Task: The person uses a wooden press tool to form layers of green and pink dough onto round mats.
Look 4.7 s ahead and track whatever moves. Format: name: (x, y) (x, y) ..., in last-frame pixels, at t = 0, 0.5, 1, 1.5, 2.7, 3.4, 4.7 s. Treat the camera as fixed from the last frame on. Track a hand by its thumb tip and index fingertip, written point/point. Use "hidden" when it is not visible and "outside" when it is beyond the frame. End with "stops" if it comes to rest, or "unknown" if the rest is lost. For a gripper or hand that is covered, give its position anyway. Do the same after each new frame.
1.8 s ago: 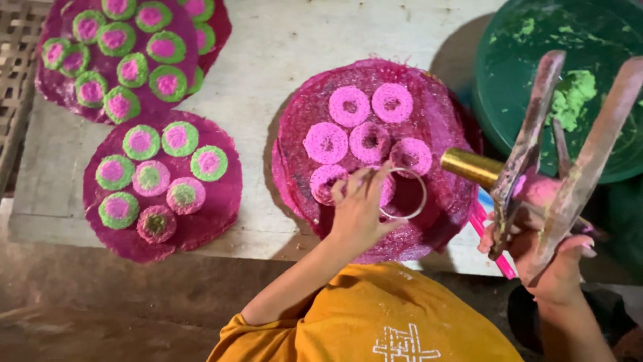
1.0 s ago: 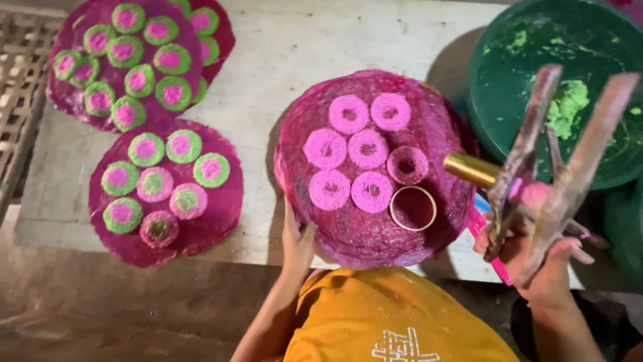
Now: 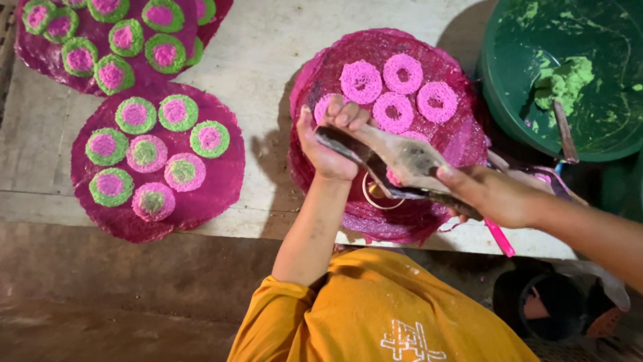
white ring mold: (384, 189) (384, 189) (384, 189) (384, 189) (368, 176) (305, 215) (294, 204)
wooden dough press with brass nozzle: (407, 169) (421, 160) (407, 169) (416, 153) (560, 172) (504, 227) (515, 226)
wooden dough press with brass nozzle: (537, 181) (537, 181) (537, 181) (537, 181) (537, 181) (537, 181) (438, 167)
left hand: (302, 109)/(330, 119) (329, 114)/(348, 121) (320, 116)/(338, 129) (344, 111)/(382, 120) (392, 208)/(349, 172) (341, 232)/(289, 225) (366, 165)/(417, 157)
right hand: (441, 172)/(464, 216) (447, 170)/(465, 194) (439, 176)/(458, 205) (462, 164)/(460, 182) (608, 238)/(544, 213) (563, 264)/(590, 239) (515, 181)/(505, 217)

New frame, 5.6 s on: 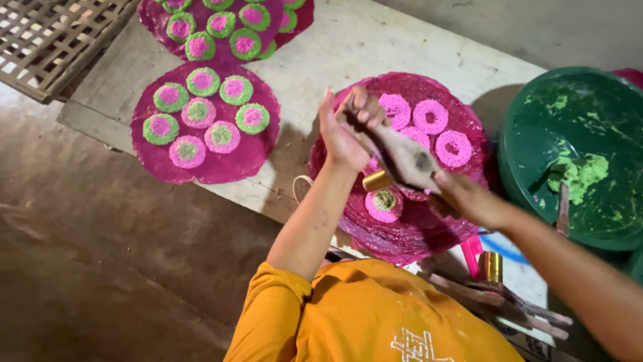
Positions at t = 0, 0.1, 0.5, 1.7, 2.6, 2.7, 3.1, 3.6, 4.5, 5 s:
wooden dough press with brass nozzle: (404, 163) (408, 156) (401, 143) (382, 103) (503, 296) (541, 342) outside (555, 232) (580, 182) (592, 189)
wooden-handled dough spatula: (563, 209) (563, 209) (563, 209) (563, 209) (563, 209) (563, 209) (563, 209) (563, 209) outside (604, 211)
left hand: (328, 97)/(353, 114) (331, 89)/(354, 105) (337, 80)/(354, 97) (322, 44)/(344, 53) (482, 311)/(511, 306) (501, 348)/(523, 343) (517, 326)/(534, 320) (525, 255)/(541, 254) (603, 191)/(600, 172) (630, 194)/(630, 171)
right hand: (437, 174)/(434, 200) (444, 166)/(439, 193) (426, 152)/(429, 176) (404, 115)/(406, 132) (552, 319)/(571, 256) outside/(603, 314) outside outside outside (609, 229)/(606, 232)

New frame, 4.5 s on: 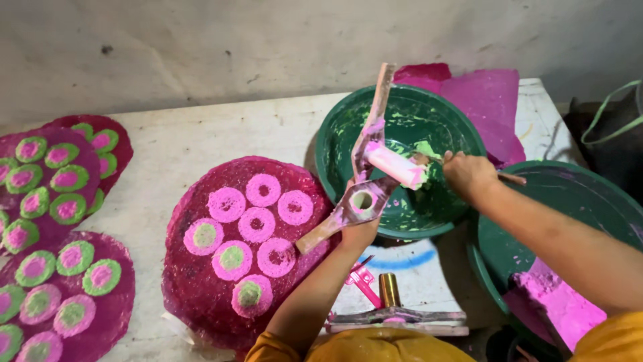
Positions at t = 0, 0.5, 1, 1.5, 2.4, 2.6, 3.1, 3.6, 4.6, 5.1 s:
wooden dough press with brass nozzle: (364, 196) (377, 196) (332, 182) (334, 240) (269, 211) (259, 217) (272, 264) (268, 262) (219, 239) (254, 212)
wooden-handled dough spatula: (467, 167) (437, 184) (464, 185) (423, 230) (343, 222) (327, 243) (353, 238) (347, 243) (297, 262) (323, 242)
left hand: (384, 195)/(371, 181) (402, 187)/(390, 170) (346, 167)/(344, 153) (348, 247)/(348, 231) (284, 218)/(265, 192) (264, 219)/(234, 189) (288, 268)/(284, 240) (280, 269)/(273, 249) (225, 230)/(199, 213) (256, 204)/(218, 178)
right hand: (452, 166)/(453, 158) (442, 201)/(443, 203) (508, 198)/(492, 196) (381, 258)/(366, 243) (355, 241)/(346, 222) (344, 263)/(336, 242) (312, 279)/(301, 264) (306, 282)/(296, 271) (302, 273)/(283, 253) (332, 252)/(321, 232)

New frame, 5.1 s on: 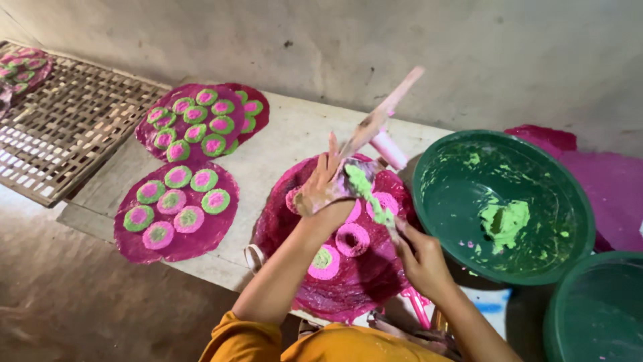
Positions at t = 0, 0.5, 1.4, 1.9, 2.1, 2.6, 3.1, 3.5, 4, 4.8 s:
wooden dough press with brass nozzle: (352, 173) (378, 199) (334, 266) (356, 211) (358, 207) (357, 201) (352, 178) (344, 171) (325, 146) (347, 136)
wooden-handled dough spatula: (392, 229) (535, 215) (487, 244) stops
left hand: (356, 168)/(339, 133) (382, 227)/(387, 217) (332, 273)/(352, 274) (278, 161)/(308, 141) (288, 158)/(306, 153) (294, 155)/(308, 155) (291, 130)/(303, 130) (285, 130)/(296, 131) (265, 105)/(275, 106) (283, 94)/(294, 95)
right hand: (401, 237)/(397, 216) (515, 209)/(526, 187) (372, 278)/(366, 233) (405, 222)/(389, 251) (395, 218)/(389, 246) (381, 219)/(390, 252) (387, 193)/(387, 223) (367, 183)/(377, 212) (352, 153)/(361, 176) (382, 147)/(381, 174)

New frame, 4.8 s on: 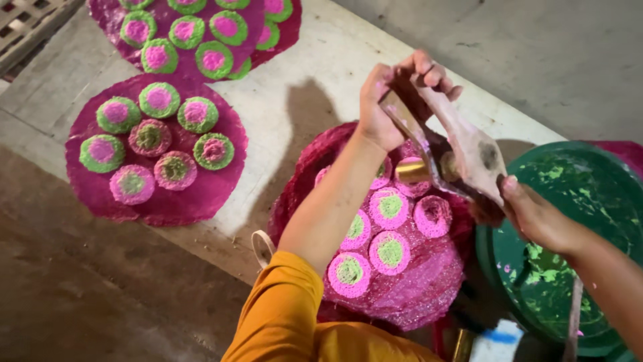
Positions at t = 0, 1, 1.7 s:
wooden dough press with brass nozzle: (467, 161) (488, 209) (471, 220)
left hand: (391, 73)/(412, 79) (421, 124)/(434, 133) (424, 124)/(441, 143)
right hand: (503, 179)/(478, 204) (521, 227)/(513, 262) (495, 248)/(483, 254)

